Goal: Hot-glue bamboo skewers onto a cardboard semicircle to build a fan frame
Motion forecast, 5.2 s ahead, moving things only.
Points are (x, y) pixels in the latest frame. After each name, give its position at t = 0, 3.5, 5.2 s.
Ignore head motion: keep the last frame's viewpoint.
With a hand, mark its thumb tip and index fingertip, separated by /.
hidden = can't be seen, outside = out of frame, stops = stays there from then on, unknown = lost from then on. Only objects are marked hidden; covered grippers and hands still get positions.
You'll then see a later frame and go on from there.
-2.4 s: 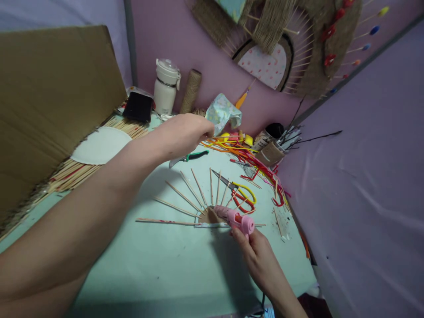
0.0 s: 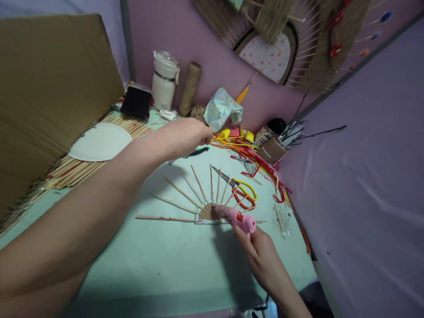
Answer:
pink hot glue gun: (238, 219) (233, 216) (259, 235)
right hand: (235, 224)/(230, 229) (226, 220)/(216, 223) (256, 228)/(238, 221)

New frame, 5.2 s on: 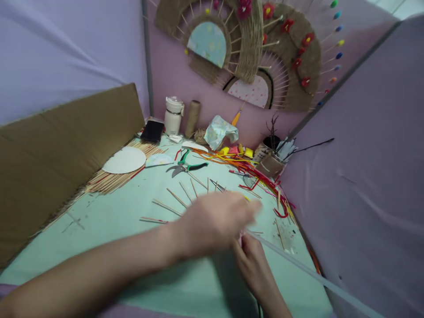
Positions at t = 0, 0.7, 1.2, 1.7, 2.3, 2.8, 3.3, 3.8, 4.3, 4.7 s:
pink hot glue gun: (241, 237) (227, 223) (227, 222) (228, 225) (229, 227) (263, 237) (287, 243) (278, 236) stops
long translucent glue stick: (318, 277) (302, 268) (301, 265) (305, 270) (312, 268) (285, 281) (269, 289) (258, 294) stops
cardboard and skewer fan frame: (182, 208) (182, 208) (182, 208) (182, 208) (182, 208) (182, 208) (182, 208) (182, 208) (206, 228) (206, 228)
left hand: (249, 217)/(258, 208) (195, 183)/(200, 182) (196, 181)/(201, 178) (196, 181)/(201, 178) (197, 182)/(201, 177) (196, 180)/(200, 177) (198, 179)/(201, 181) (200, 179)/(202, 184) (205, 199)/(204, 201) (205, 201)/(203, 203)
right hand: (238, 230)/(228, 228) (221, 228)/(216, 235) (221, 225)/(215, 230) (222, 229)/(220, 242) (225, 230)/(225, 250) unknown

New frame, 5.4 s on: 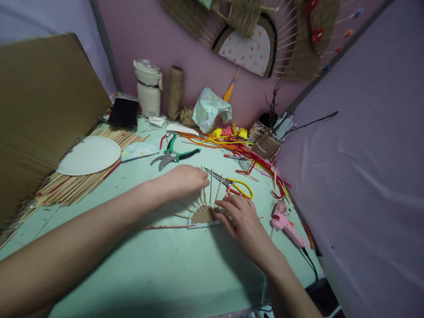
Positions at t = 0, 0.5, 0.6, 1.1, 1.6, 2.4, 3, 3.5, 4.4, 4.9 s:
green-handled pruning shears: (171, 156) (171, 156) (171, 156) (171, 155) (177, 161) (175, 164) (175, 165) (168, 161) (173, 156) (171, 159)
left hand: (197, 183)/(198, 186) (174, 145)/(171, 144) (175, 151)/(174, 152) (182, 161)/(183, 155) (180, 168)/(186, 162) (180, 168)/(187, 165) (184, 164)/(190, 159) (191, 180)/(199, 178) (180, 160)/(186, 157) (198, 181)/(197, 186)
right hand: (218, 214)/(214, 205) (200, 179)/(201, 181) (199, 180)/(201, 181) (199, 182)/(199, 184) (202, 183)/(199, 188) (202, 182)/(200, 188) (216, 190)/(214, 195) (213, 208)/(206, 208) (211, 225)/(208, 221) (210, 224)/(208, 221)

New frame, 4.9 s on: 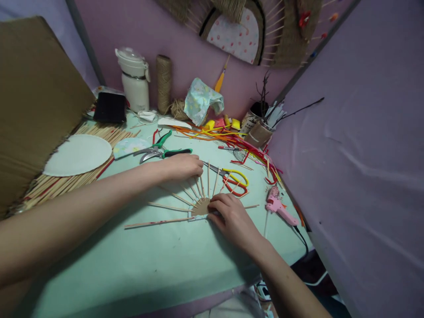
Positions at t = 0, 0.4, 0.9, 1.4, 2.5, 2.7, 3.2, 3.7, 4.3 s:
left hand: (194, 173)/(194, 179) (193, 176)/(191, 181) (194, 180)/(191, 184) (195, 180)/(191, 185) (196, 180)/(192, 184) (191, 165)/(192, 169) (178, 145)/(180, 146) (181, 156)/(182, 156) (189, 170)/(193, 172)
right hand: (209, 213)/(207, 210) (209, 212)/(207, 211) (209, 212)/(208, 211) (210, 212)/(206, 206) (206, 204)/(201, 205) (205, 205)/(202, 206) (206, 204)/(202, 206) (211, 205)/(207, 207) (211, 208)/(205, 206)

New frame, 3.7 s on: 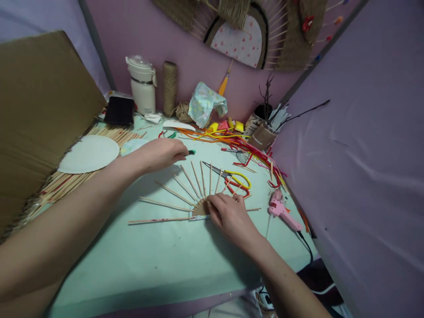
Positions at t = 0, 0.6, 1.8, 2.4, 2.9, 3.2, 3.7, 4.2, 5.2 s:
left hand: (183, 157)/(185, 157) (192, 171)/(196, 173) (193, 176)/(193, 179) (194, 177)/(193, 180) (185, 160)/(187, 161) (185, 161)/(187, 160) (187, 162)/(189, 161) (187, 161)/(188, 160) (208, 230)/(215, 220)
right hand: (212, 206)/(208, 208) (212, 208)/(206, 206) (213, 212)/(206, 205) (209, 208)/(202, 203) (209, 207)/(202, 203) (210, 208)/(202, 203) (211, 210)/(203, 205) (210, 210)/(203, 205) (218, 215)/(209, 204)

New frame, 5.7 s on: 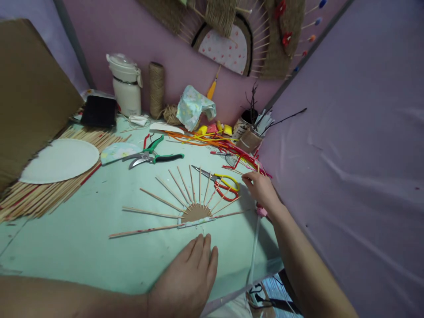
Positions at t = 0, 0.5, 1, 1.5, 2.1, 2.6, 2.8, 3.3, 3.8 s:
short bamboo stick: (258, 169) (244, 171) (201, 211) (186, 217) (184, 221) (189, 212) (189, 214) stops
left hand: (208, 274)/(215, 251) (212, 284)/(213, 260) (215, 280)/(218, 243) (205, 271)/(202, 232) (197, 255)/(193, 233) (198, 253)/(194, 230) (199, 252)/(194, 228) (203, 264)/(197, 222) (181, 239)/(185, 237)
right hand: (244, 178)/(240, 180) (246, 176)/(244, 178) (215, 206)/(213, 210) (192, 214)/(190, 214) (186, 221)/(184, 220) (205, 217)/(192, 210) (201, 223)/(187, 215) (201, 222)/(188, 211) (204, 218)/(193, 210)

